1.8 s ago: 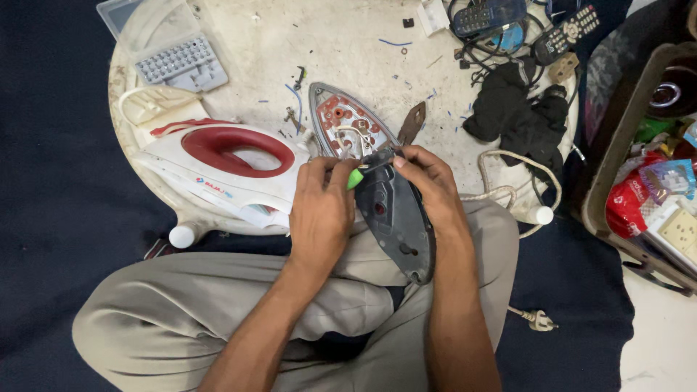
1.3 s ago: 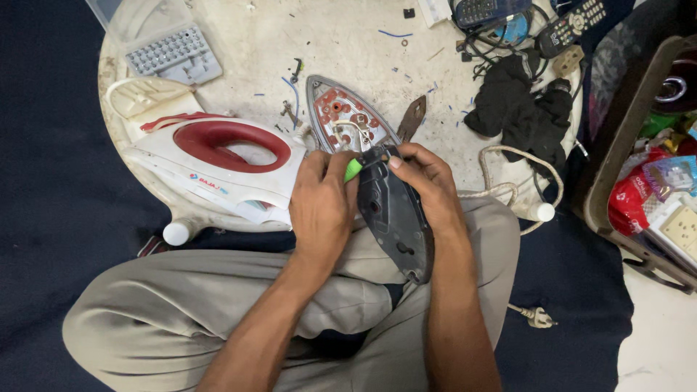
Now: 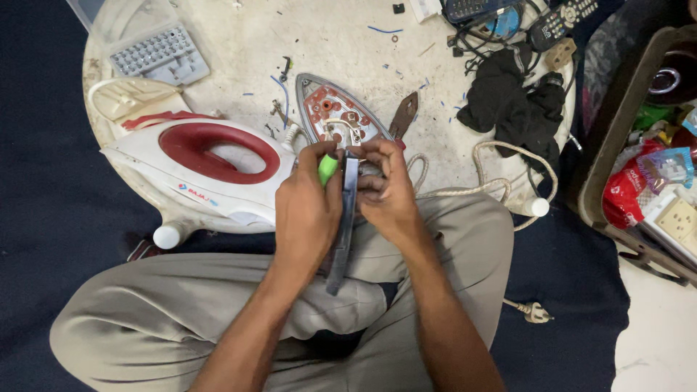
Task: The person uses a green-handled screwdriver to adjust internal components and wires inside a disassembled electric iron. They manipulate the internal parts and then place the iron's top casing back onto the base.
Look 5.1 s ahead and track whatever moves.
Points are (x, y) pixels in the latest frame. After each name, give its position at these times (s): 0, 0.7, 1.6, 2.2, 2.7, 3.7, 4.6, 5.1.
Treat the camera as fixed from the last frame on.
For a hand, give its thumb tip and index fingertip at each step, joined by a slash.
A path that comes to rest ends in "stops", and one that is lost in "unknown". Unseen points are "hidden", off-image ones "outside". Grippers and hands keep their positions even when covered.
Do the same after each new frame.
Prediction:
green-handled screwdriver: (327, 169) (319, 171) (377, 185) (348, 164) (343, 165) (328, 174) (316, 172) (319, 177)
metal iron soleplate with wiring: (340, 115) (340, 115) (339, 111) (348, 119) (359, 117) (369, 137) stops
black plastic iron cover plate: (344, 223) (332, 223) (311, 165) (317, 225) (322, 277) (351, 237) stops
left hand: (337, 162)/(328, 144) (340, 171)/(325, 147) (356, 179)/(366, 139) (352, 168)/(350, 147) (350, 167)/(348, 140) (347, 157)/(339, 140) (343, 154)/(340, 146) (342, 156)/(335, 145)
right hand: (353, 196)/(364, 147) (354, 165)/(353, 150) (382, 158)/(384, 154) (392, 165)/(412, 145) (382, 159)/(406, 129) (404, 159)/(426, 149) (399, 166)/(417, 159) (395, 172)/(418, 147)

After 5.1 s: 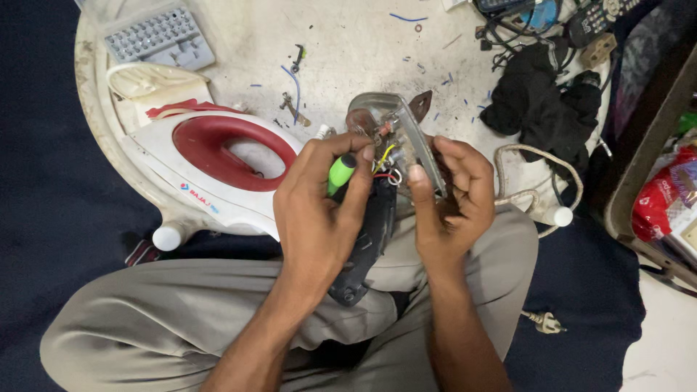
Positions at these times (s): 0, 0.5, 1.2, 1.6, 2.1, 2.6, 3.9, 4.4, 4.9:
green-handled screwdriver: (340, 175) (347, 177) (334, 162) (350, 180) (332, 152) (313, 153) (364, 178) (364, 169) (344, 186)
metal iron soleplate with wiring: (393, 136) (392, 138) (396, 125) (392, 123) (383, 102) (379, 100) (372, 97) (376, 91) (366, 131)
black plastic iron cover plate: (367, 240) (366, 241) (365, 234) (367, 235) (364, 222) (362, 223) (372, 221) (376, 219) (371, 243)
left hand: (367, 153)/(359, 141) (368, 172)/(364, 154) (364, 158)/(359, 154) (382, 176)/(380, 162) (365, 143)/(360, 132) (352, 142)/(352, 133) (369, 180)/(371, 139) (371, 170)/(374, 132) (365, 168)/(357, 150)
right hand: (418, 171)/(444, 146) (421, 172)/(436, 154) (425, 151)/(414, 127) (431, 154)/(413, 123) (403, 153)/(431, 116) (411, 145)/(422, 139) (406, 140)/(414, 124) (414, 136)/(407, 123) (398, 162)/(392, 147)

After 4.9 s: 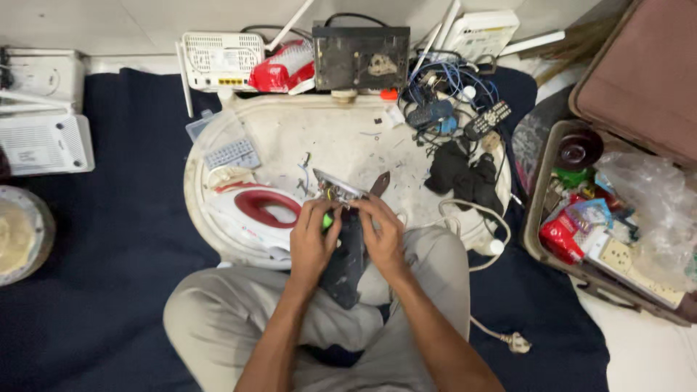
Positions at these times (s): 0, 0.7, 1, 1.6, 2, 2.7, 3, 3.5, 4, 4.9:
green-handled screwdriver: (327, 222) (325, 226) (320, 224) (330, 223) (330, 224) (327, 231) (343, 224) (302, 240) (327, 222) (327, 200)
metal iron soleplate with wiring: (339, 188) (337, 192) (329, 186) (346, 188) (348, 189) (349, 190) (343, 191) (347, 198) (349, 193) (359, 173)
black plastic iron cover plate: (345, 259) (347, 275) (346, 275) (346, 277) (344, 277) (340, 279) (342, 286) (343, 280) (347, 277) (345, 261)
left hand: (340, 211)/(333, 199) (343, 218)/(336, 210) (340, 215)/(332, 206) (347, 215)/(339, 206) (347, 218)/(346, 208) (348, 222)/(345, 205) (356, 221)/(352, 208) (320, 224)/(310, 210) (352, 220)/(334, 211) (354, 197)/(340, 183)
right hand: (362, 207)/(356, 198) (355, 221)/(358, 201) (355, 220)/(357, 206) (354, 217)/(356, 207) (355, 220)/(353, 213) (354, 217)/(354, 210) (349, 224)/(353, 214) (361, 225)/(366, 217) (369, 219)/(371, 213) (361, 212)/(362, 202)

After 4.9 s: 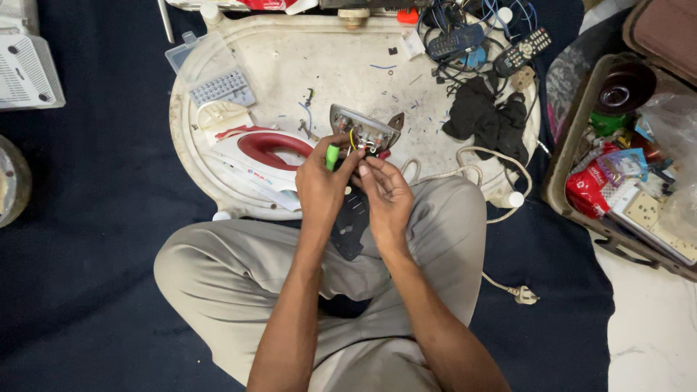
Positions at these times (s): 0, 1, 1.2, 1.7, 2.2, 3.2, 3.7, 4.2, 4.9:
left hand: (359, 152)/(345, 138) (358, 146)/(348, 139) (356, 147)/(346, 140) (353, 147)/(347, 139) (360, 149)/(346, 140) (350, 159)/(345, 146) (342, 149)/(342, 146) (342, 154)/(333, 147) (347, 163)/(338, 139)
right hand: (366, 170)/(367, 160) (367, 166)/(370, 156) (365, 162)/(368, 156) (369, 162)/(370, 156) (368, 162)/(374, 158) (376, 168)/(384, 152) stops

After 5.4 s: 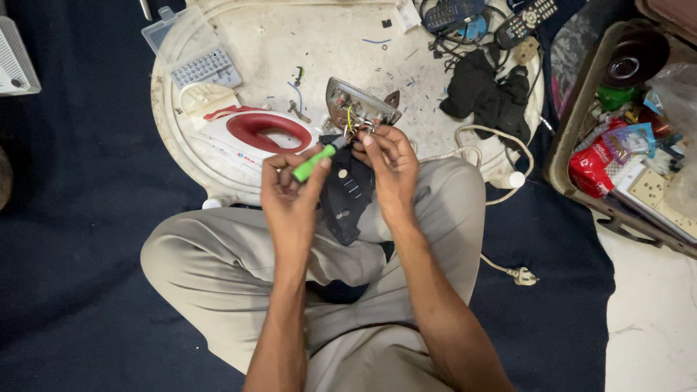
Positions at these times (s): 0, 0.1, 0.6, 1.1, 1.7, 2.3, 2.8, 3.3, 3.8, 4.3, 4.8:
green-handled screwdriver: (318, 161) (324, 172) (327, 176) (335, 154) (278, 137) (327, 135) (321, 134) (331, 139) (341, 142) (337, 124) (341, 140)
metal iron soleplate with wiring: (360, 107) (361, 106) (359, 107) (360, 107) (357, 112) (360, 105) (353, 96) (346, 93) (338, 97) (348, 104) (345, 93)
black plastic iron cover plate: (346, 192) (346, 192) (346, 192) (346, 192) (346, 192) (353, 190) (345, 184) (340, 187) (340, 196) (340, 186) (356, 181)
left hand: (323, 163)/(302, 158) (331, 170)/(312, 164) (333, 177)/(324, 160) (338, 160)/(335, 139) (289, 141)/(303, 142) (347, 133)/(339, 130) (341, 133)/(338, 131) (344, 139)/(342, 129) (349, 145)/(344, 135) (334, 134)/(324, 112) (337, 157)/(329, 153)

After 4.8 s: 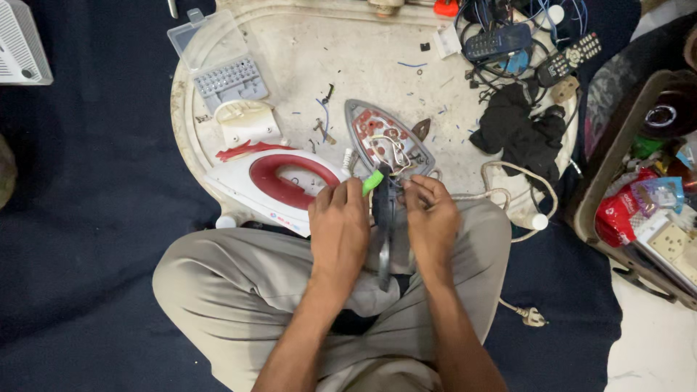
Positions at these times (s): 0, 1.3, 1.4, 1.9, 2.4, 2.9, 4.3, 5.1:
green-handled screwdriver: (372, 181) (320, 120) (319, 116) (342, 130) (360, 153) (323, 129) (312, 116) (308, 121)
metal iron soleplate with wiring: (387, 139) (405, 146) (405, 146) (405, 146) (405, 146) (405, 146) (403, 135) (407, 126)
left hand: (366, 198)/(359, 193) (306, 134)/(306, 134) (309, 131)/(305, 132) (381, 157)/(385, 137) (415, 200)/(409, 170) (377, 149)/(370, 131) (326, 127)/(318, 136) (322, 136)/(314, 130)
right hand: (409, 186)/(412, 179) (403, 183)/(405, 174) (402, 183)/(404, 174) (411, 181)/(411, 174) (412, 183)/(411, 173) (412, 177)/(409, 172) (411, 180)/(412, 173) (388, 179)/(390, 172)

